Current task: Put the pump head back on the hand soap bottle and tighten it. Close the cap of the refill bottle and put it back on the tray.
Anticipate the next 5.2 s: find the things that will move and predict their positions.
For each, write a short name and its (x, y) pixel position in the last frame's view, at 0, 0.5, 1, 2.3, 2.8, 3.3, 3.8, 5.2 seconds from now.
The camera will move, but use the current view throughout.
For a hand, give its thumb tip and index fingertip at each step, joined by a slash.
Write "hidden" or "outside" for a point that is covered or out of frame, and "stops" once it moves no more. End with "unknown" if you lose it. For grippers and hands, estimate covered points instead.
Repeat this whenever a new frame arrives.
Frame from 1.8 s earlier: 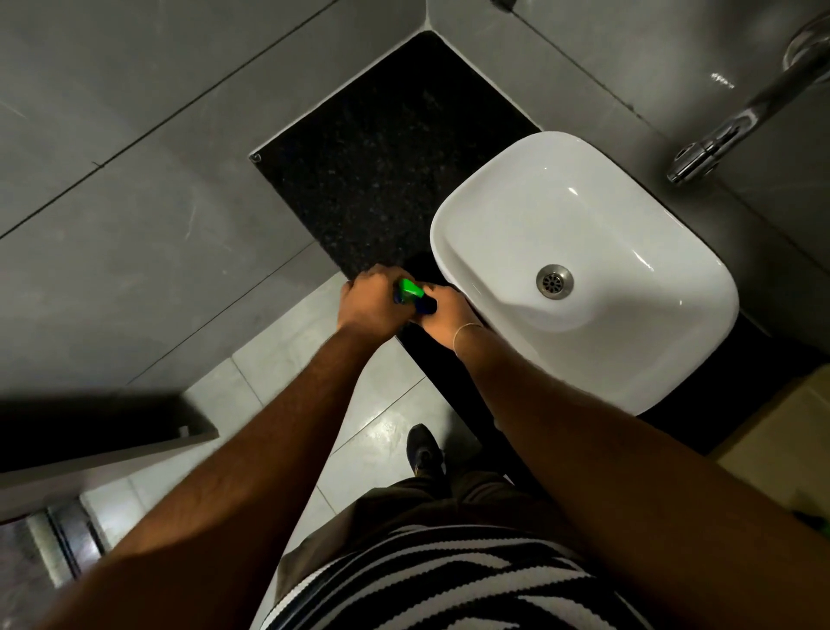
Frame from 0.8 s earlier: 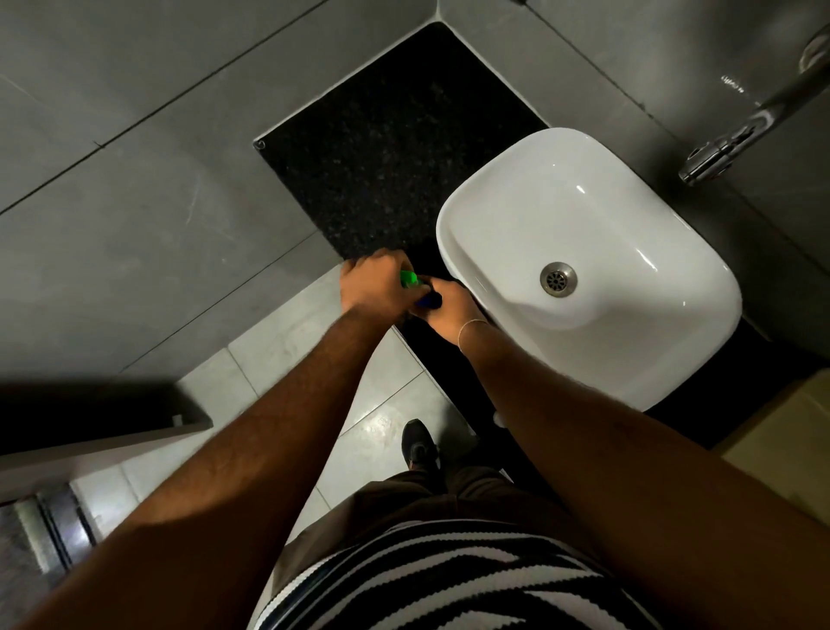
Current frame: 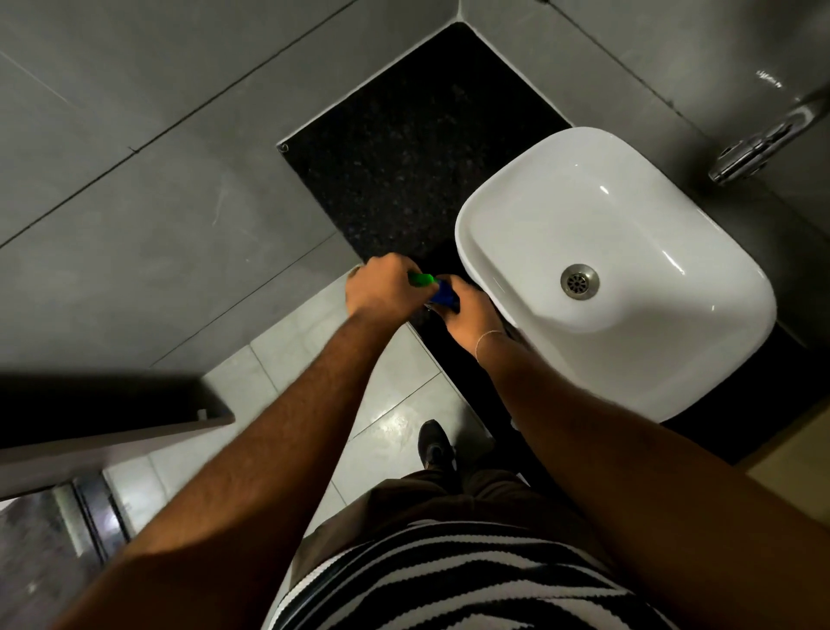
blue hand soap bottle: (445, 297) (440, 297) (414, 251) (402, 214) stops
green pump head: (423, 279) (433, 284) (406, 227) (388, 187) stops
left hand: (434, 280)/(415, 277) (435, 260)/(410, 297) (398, 289)/(367, 253) (497, 334)/(490, 288) (524, 406)/(551, 357) (511, 444)/(526, 413) (535, 423)/(537, 401) (599, 452)/(590, 428)
right hand: (438, 307)/(439, 284) (437, 308)/(442, 291) (403, 259)/(416, 254) (558, 337)/(544, 326) (557, 478)/(591, 422) (556, 463)/(587, 418) (552, 459)/(584, 415) (555, 456)/(583, 410)

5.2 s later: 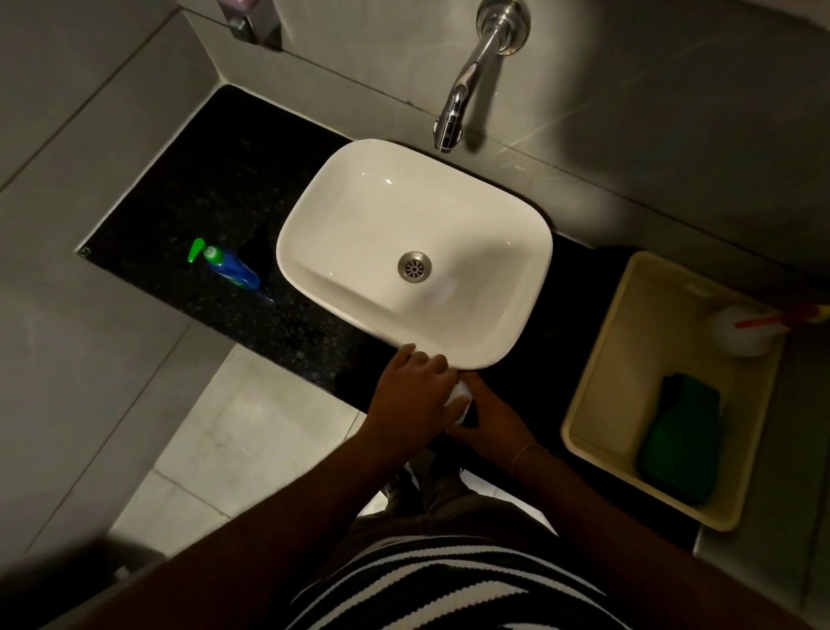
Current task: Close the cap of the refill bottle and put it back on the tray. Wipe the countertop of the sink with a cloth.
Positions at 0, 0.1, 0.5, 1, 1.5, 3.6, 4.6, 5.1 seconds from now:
translucent refill bottle: (459, 400) (459, 400) (461, 400) (460, 405) (452, 402) (673, 295) stops
green cloth: (681, 438) (681, 438) (681, 438) (681, 438) (681, 438) (681, 438) (701, 413) (708, 390)
left hand: (463, 399)/(453, 383) (466, 423)/(478, 412) (465, 391)/(449, 374) (462, 383)/(443, 380) (460, 390)/(450, 379) (517, 375)/(529, 320) (516, 373)/(528, 320) (517, 368)/(520, 325)
right hand: (441, 421)/(452, 371) (447, 429)/(447, 395) (440, 427)/(452, 372) (437, 425)/(447, 372) (435, 422)/(441, 376) (687, 292)/(701, 289) (648, 430)/(703, 430) (672, 406)/(687, 406)

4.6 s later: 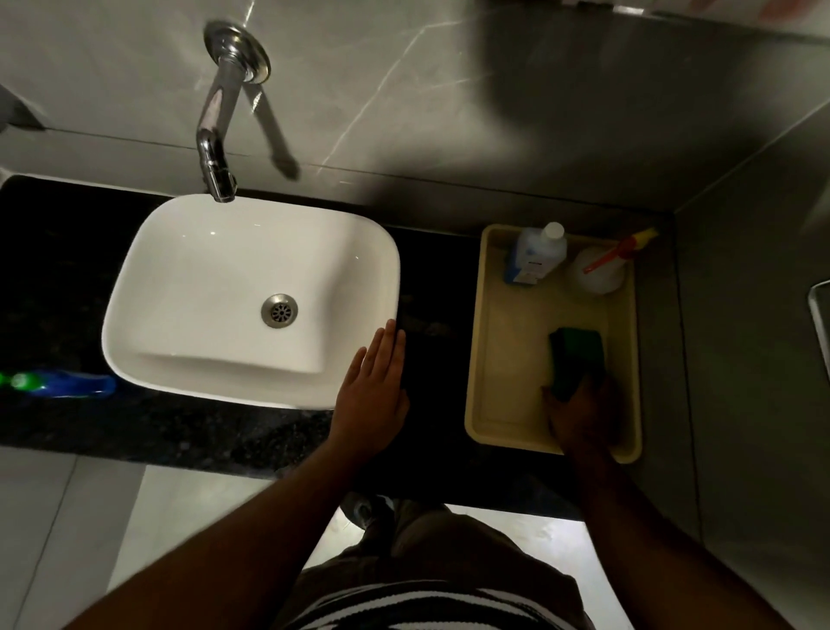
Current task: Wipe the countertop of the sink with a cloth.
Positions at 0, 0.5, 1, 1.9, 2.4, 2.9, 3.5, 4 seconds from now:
green cloth: (577, 364) (567, 346) (379, 431) (278, 441) (265, 436) (252, 431) (392, 428) (228, 496)
left hand: (401, 388)/(394, 333) (396, 386)/(387, 341) (325, 397)/(320, 358) (179, 390)/(149, 346) (195, 382)/(141, 341) (188, 385)/(135, 346) (183, 382)/(136, 343) (198, 407)/(151, 374)
right hand: (546, 392)/(591, 374) (550, 367)/(564, 362) (393, 467)/(385, 419) (263, 481)/(265, 438) unknown

